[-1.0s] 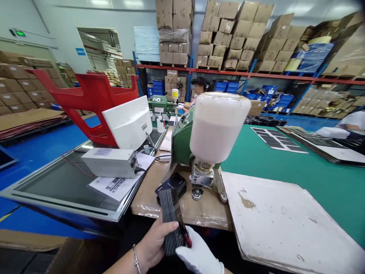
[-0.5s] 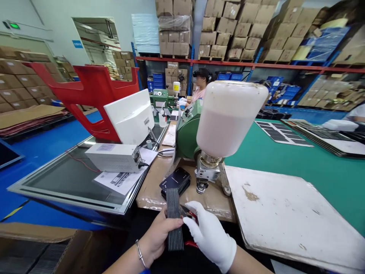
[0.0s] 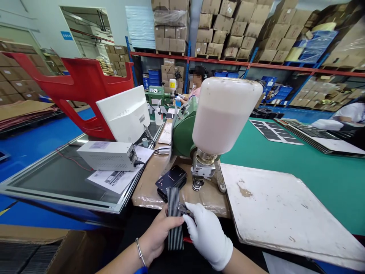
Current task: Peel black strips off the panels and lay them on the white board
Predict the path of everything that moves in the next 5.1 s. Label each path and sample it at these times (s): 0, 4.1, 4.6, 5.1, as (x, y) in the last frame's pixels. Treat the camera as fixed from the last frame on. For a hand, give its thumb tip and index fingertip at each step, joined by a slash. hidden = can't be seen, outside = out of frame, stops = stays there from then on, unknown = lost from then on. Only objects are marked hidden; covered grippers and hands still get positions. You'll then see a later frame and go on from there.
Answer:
stack of black panels: (175, 218) (171, 180) stops
stack of black panels: hidden hidden (108, 204) (182, 227)
red-handled snips: (186, 212) (198, 216) (207, 222) (220, 211)
right hand: (188, 216)/(185, 206) (188, 215)/(183, 213) (199, 221)/(192, 218) (220, 215)/(212, 205)

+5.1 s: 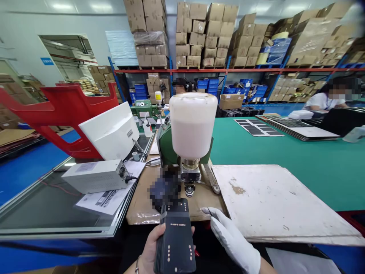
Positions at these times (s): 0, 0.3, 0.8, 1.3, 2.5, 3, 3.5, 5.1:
stack of black panels: (176, 237) (172, 238) (174, 233) (172, 237) (168, 186) (167, 184) (167, 184) (164, 184)
red-handled snips: (212, 215) (189, 223) (183, 222) (177, 218) hidden hidden (196, 194) (196, 192)
left hand: (167, 223)/(187, 227) (174, 234)/(182, 231) (181, 230)/(173, 209) (180, 237)/(176, 215) (171, 186)/(167, 172) (171, 181)/(165, 169) (165, 182)/(160, 177) (203, 204)/(217, 225)
right hand: (211, 219)/(205, 210) (188, 229)/(182, 214) (186, 229)/(182, 215) (181, 220)/(179, 207) unknown

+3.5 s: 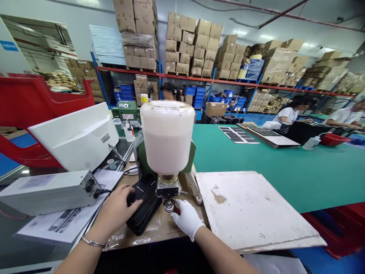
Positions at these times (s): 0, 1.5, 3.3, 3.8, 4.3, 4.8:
stained white board: (249, 207) (249, 207) (255, 216) (252, 217) stops
black rectangular panel: hidden hidden hidden hidden (184, 223) (169, 215)
left hand: (139, 199)/(135, 192) (182, 223)/(197, 246) (230, 248)/(222, 243) (197, 239)/(197, 249) (171, 226)/(175, 228) (156, 217)/(158, 220)

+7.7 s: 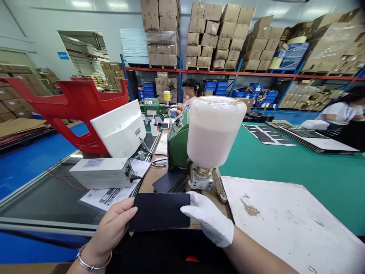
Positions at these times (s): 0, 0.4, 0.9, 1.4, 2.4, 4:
black rectangular panel: (161, 212) (206, 234) (185, 224) (223, 219) hidden (237, 188)
right hand: (181, 208)/(178, 203) (205, 231)/(203, 225) (186, 210)/(180, 203) (225, 215)/(213, 201) unknown

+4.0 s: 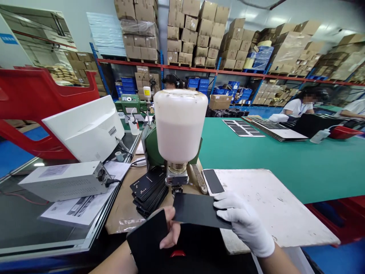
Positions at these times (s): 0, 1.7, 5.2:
black rectangular panel: (202, 211) (160, 226) (229, 179)
black rectangular panel: (148, 240) (128, 241) (163, 235)
left hand: (179, 210)/(184, 225) (157, 201)/(163, 198) (161, 219)/(176, 218)
right hand: (224, 215)/(219, 217) (168, 198)/(157, 201) (217, 169)/(216, 167)

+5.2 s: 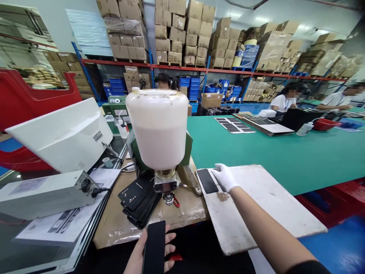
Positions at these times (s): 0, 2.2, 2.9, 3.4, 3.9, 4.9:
black rectangular panel: (155, 247) (178, 233) (170, 240) (186, 205) (115, 231) (135, 241)
black panel with white marks: hidden hidden outside (142, 248) (121, 254) (74, 268)
left hand: (152, 229)/(169, 226) (172, 209)/(174, 209) (161, 260)/(165, 257) (165, 196)/(165, 208) (86, 226)/(101, 230) (110, 202)/(140, 205)
right hand: (209, 170)/(209, 168) (180, 205)/(171, 207) (167, 220)/(173, 213) (200, 202)/(198, 199) (132, 222)/(127, 215) (133, 223)/(131, 217)

